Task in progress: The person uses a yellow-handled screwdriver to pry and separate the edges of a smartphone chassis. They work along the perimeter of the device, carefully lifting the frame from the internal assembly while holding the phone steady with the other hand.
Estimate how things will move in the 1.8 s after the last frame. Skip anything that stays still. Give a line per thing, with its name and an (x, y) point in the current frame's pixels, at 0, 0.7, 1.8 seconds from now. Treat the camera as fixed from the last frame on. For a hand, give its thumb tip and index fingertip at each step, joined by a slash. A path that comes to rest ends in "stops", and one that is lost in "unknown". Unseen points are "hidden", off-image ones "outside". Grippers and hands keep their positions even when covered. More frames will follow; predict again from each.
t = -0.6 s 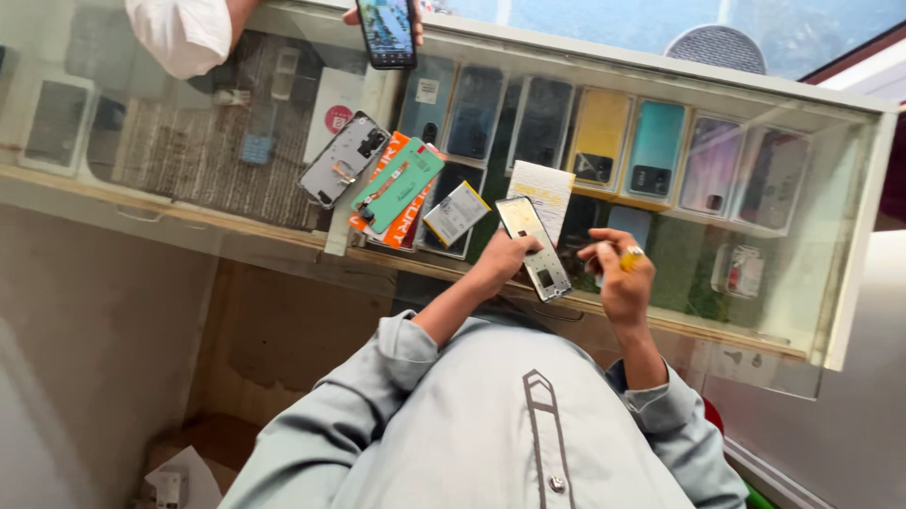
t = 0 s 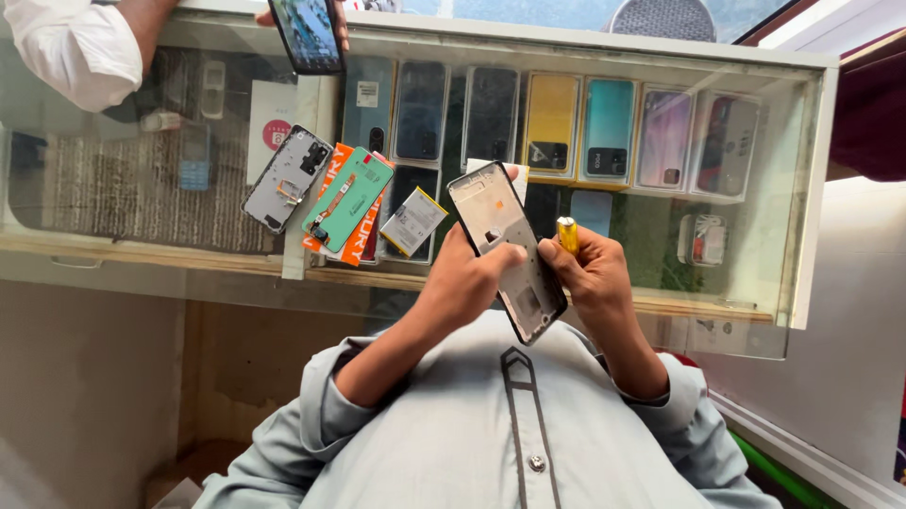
smartphone chassis frame: (507, 252) (515, 281) (478, 225)
yellow-handled screwdriver: (568, 238) (572, 208) (538, 285)
left hand: (514, 254)/(511, 173) (521, 275)/(520, 214) (480, 220)/(478, 221)
right hand: (548, 246)/(548, 261) (542, 203)/(538, 220) (526, 275)/(532, 265)

